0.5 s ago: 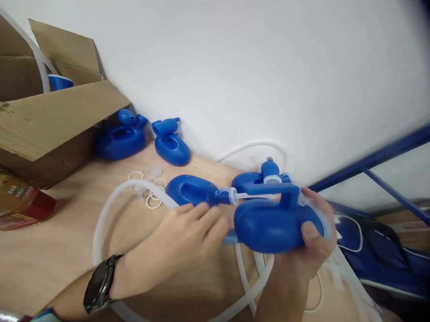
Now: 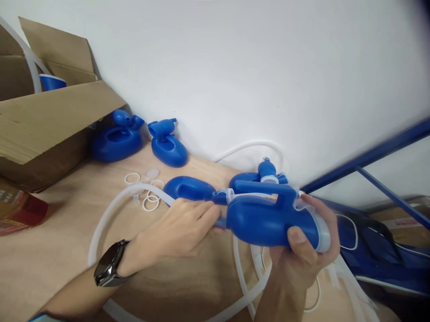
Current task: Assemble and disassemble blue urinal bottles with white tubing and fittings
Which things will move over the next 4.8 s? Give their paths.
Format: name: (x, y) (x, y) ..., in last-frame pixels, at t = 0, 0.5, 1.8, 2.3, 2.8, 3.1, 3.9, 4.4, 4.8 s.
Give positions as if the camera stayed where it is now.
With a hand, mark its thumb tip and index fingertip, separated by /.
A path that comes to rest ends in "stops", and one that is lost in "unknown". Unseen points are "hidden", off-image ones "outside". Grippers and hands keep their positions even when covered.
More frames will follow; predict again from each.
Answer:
blue urinal receiver cup with handle: (274, 221) (274, 217) (331, 254) (342, 252) (342, 250) (334, 245) (291, 232) (292, 227) (285, 226)
white corrugated tube with cap: (94, 243) (101, 252) (116, 232) (122, 231) (124, 233) (123, 235) (110, 245) stops
left hand: (222, 224)/(215, 223) (230, 231)/(231, 216) (221, 196)/(211, 212) (219, 197)/(226, 210) (222, 190)/(215, 210) (226, 198)/(213, 213) (238, 218)/(222, 232) (232, 211)/(228, 229) (228, 210)/(221, 227)
right hand: (286, 220)/(295, 200) (291, 219)/(306, 198) (323, 268)/(379, 267) (331, 265)/(405, 274) (334, 259)/outside (317, 250)/outside (285, 240)/(358, 241) (289, 232)/(358, 229) (281, 233)/(343, 229)

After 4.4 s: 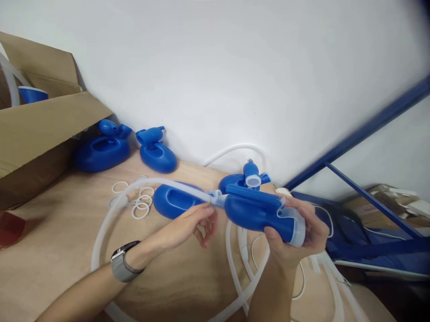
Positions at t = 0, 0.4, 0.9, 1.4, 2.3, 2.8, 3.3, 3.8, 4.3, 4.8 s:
blue urinal receiver cup with handle: (261, 214) (255, 213) (258, 214) (254, 214) (251, 221) (259, 234) (255, 220) (273, 215) (252, 233) (278, 227)
white corrugated tube with cap: (96, 250) (97, 249) (97, 248) (97, 250) (94, 254) (91, 261) (85, 265) (88, 258) (86, 261) (84, 262)
left hand: (216, 208)/(214, 225) (213, 207)/(208, 224) (217, 208)/(204, 222) (216, 204)/(201, 220) (221, 214)/(199, 229) (228, 234)/(205, 240) (221, 215)/(212, 231) (211, 214)/(210, 208) (211, 225)/(207, 222) (208, 230)/(221, 220)
right hand: (260, 219)/(301, 207) (254, 221)/(292, 208) (257, 222)/(300, 210) (254, 222)/(293, 209) (261, 237)/(288, 219) (270, 248)/(302, 234) (267, 232)/(292, 219) (287, 228)/(308, 212) (268, 252)/(306, 244) (304, 233)/(319, 211)

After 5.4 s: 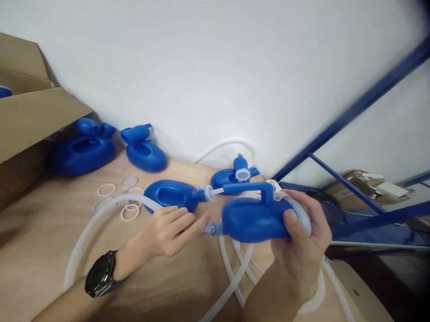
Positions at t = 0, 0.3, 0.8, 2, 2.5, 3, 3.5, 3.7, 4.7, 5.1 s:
blue urinal receiver cup with handle: (261, 218) (259, 219) (278, 234) (195, 175) (228, 166) (231, 133) (234, 105) (235, 94) (207, 146) (207, 146)
blue urinal bottle: (171, 196) (171, 196) (171, 196) (171, 196) (202, 182) (199, 140) (198, 112) (197, 102) (192, 160) (193, 161)
white corrugated tube with cap: (74, 258) (84, 255) (68, 264) (76, 248) (198, 225) (171, 191) (155, 170) (149, 164) (176, 166) (183, 175)
left hand: (199, 224)/(205, 216) (199, 217)/(204, 211) (209, 233)/(211, 227) (188, 185)/(178, 203) (179, 223)/(190, 186) (146, 208)/(150, 169) (158, 175)/(154, 152) (166, 177)/(168, 168) (192, 183)/(191, 180) (172, 173)/(179, 167)
right hand: (284, 207)/(287, 195) (280, 205)/(276, 192) (292, 227)/(310, 212) (197, 192)/(202, 179) (238, 183)/(244, 185) unknown

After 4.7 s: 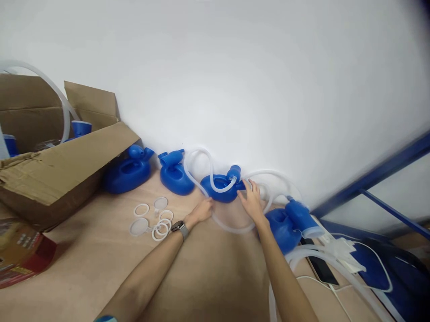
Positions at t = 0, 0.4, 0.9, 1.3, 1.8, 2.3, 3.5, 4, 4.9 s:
white corrugated tube with cap: (204, 191) (211, 202) (219, 195) (216, 187) (168, 224) stops
blue urinal bottle: (177, 179) (177, 179) (181, 178) (200, 209) (215, 287) (214, 291) (222, 286) (226, 296) (228, 304)
blue urinal receiver cup with handle: (173, 158) (173, 158) (175, 159) (195, 184) (222, 240) (225, 242) (229, 238) (234, 244) (237, 249)
white plastic ring: (159, 233) (159, 233) (159, 233) (159, 233) (159, 233) (159, 233) (204, 232) (210, 241) (214, 252)
left hand: (218, 211)/(217, 207) (199, 197)/(206, 192) (190, 176)/(185, 175) (205, 209)/(200, 207) (213, 280)/(207, 276) (216, 247)/(216, 240) (202, 241)/(202, 218) (205, 251)/(214, 230) (198, 253)/(210, 266)
right hand: (238, 191)/(239, 181) (213, 215)/(210, 208) (217, 207)/(214, 198) (223, 200)/(221, 192) (229, 213)/(223, 212) (215, 253)/(230, 218) (223, 241)/(233, 220) (224, 251)/(234, 226) (226, 258)/(233, 231)

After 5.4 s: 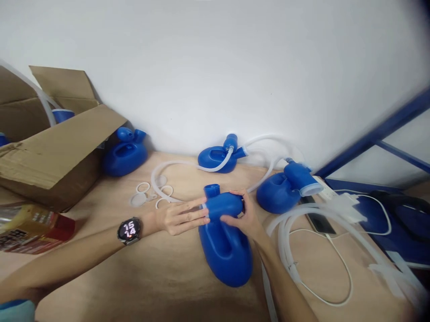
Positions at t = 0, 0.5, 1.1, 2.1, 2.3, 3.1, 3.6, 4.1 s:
blue urinal bottle: (226, 251) (222, 254) (249, 259) (245, 265) (246, 260) (242, 258) (240, 266) (240, 234)
blue urinal receiver cup with handle: (224, 207) (221, 206) (229, 220) (219, 241) (217, 244) (215, 246) (217, 241) (213, 219)
white plastic ring: (204, 212) (201, 212) (219, 238) (220, 274) (218, 276) (216, 275) (215, 274) (216, 241)
left hand: (194, 219)/(207, 220) (191, 216)/(190, 197) (168, 214)/(168, 212) (200, 248)/(202, 236) (187, 265)/(193, 265) (194, 274)/(224, 262) (199, 255)/(212, 223) (214, 241)/(219, 211)
right hand: (220, 215)/(229, 194) (219, 218)/(228, 187) (237, 233)/(231, 189) (229, 248)/(217, 197) (226, 253)/(213, 206) (222, 255)/(210, 208) (222, 248)/(217, 212) (275, 271)/(275, 239)

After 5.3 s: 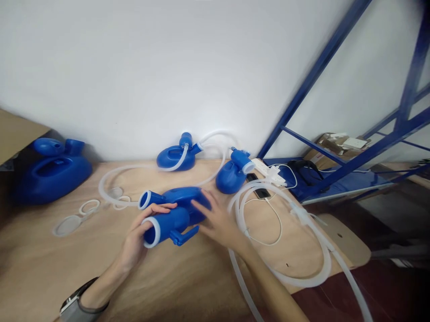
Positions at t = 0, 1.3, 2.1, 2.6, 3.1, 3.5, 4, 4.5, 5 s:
blue urinal bottle: (188, 204) (179, 207) stops
blue urinal receiver cup with handle: (167, 226) hidden (149, 273) (143, 194) (143, 190) (148, 193) (140, 211) (134, 225) (124, 234)
white plastic ring: (151, 233) hidden (149, 236) (157, 182) (159, 182) (164, 185) (152, 205) (141, 221) (148, 223)
white corrugated tube with cap: (255, 184) (255, 180) (220, 171) (157, 156) (161, 234) (157, 235) (157, 208) (117, 241) (74, 268)
right hand: (200, 220)/(196, 198) (278, 196)/(290, 195) unknown

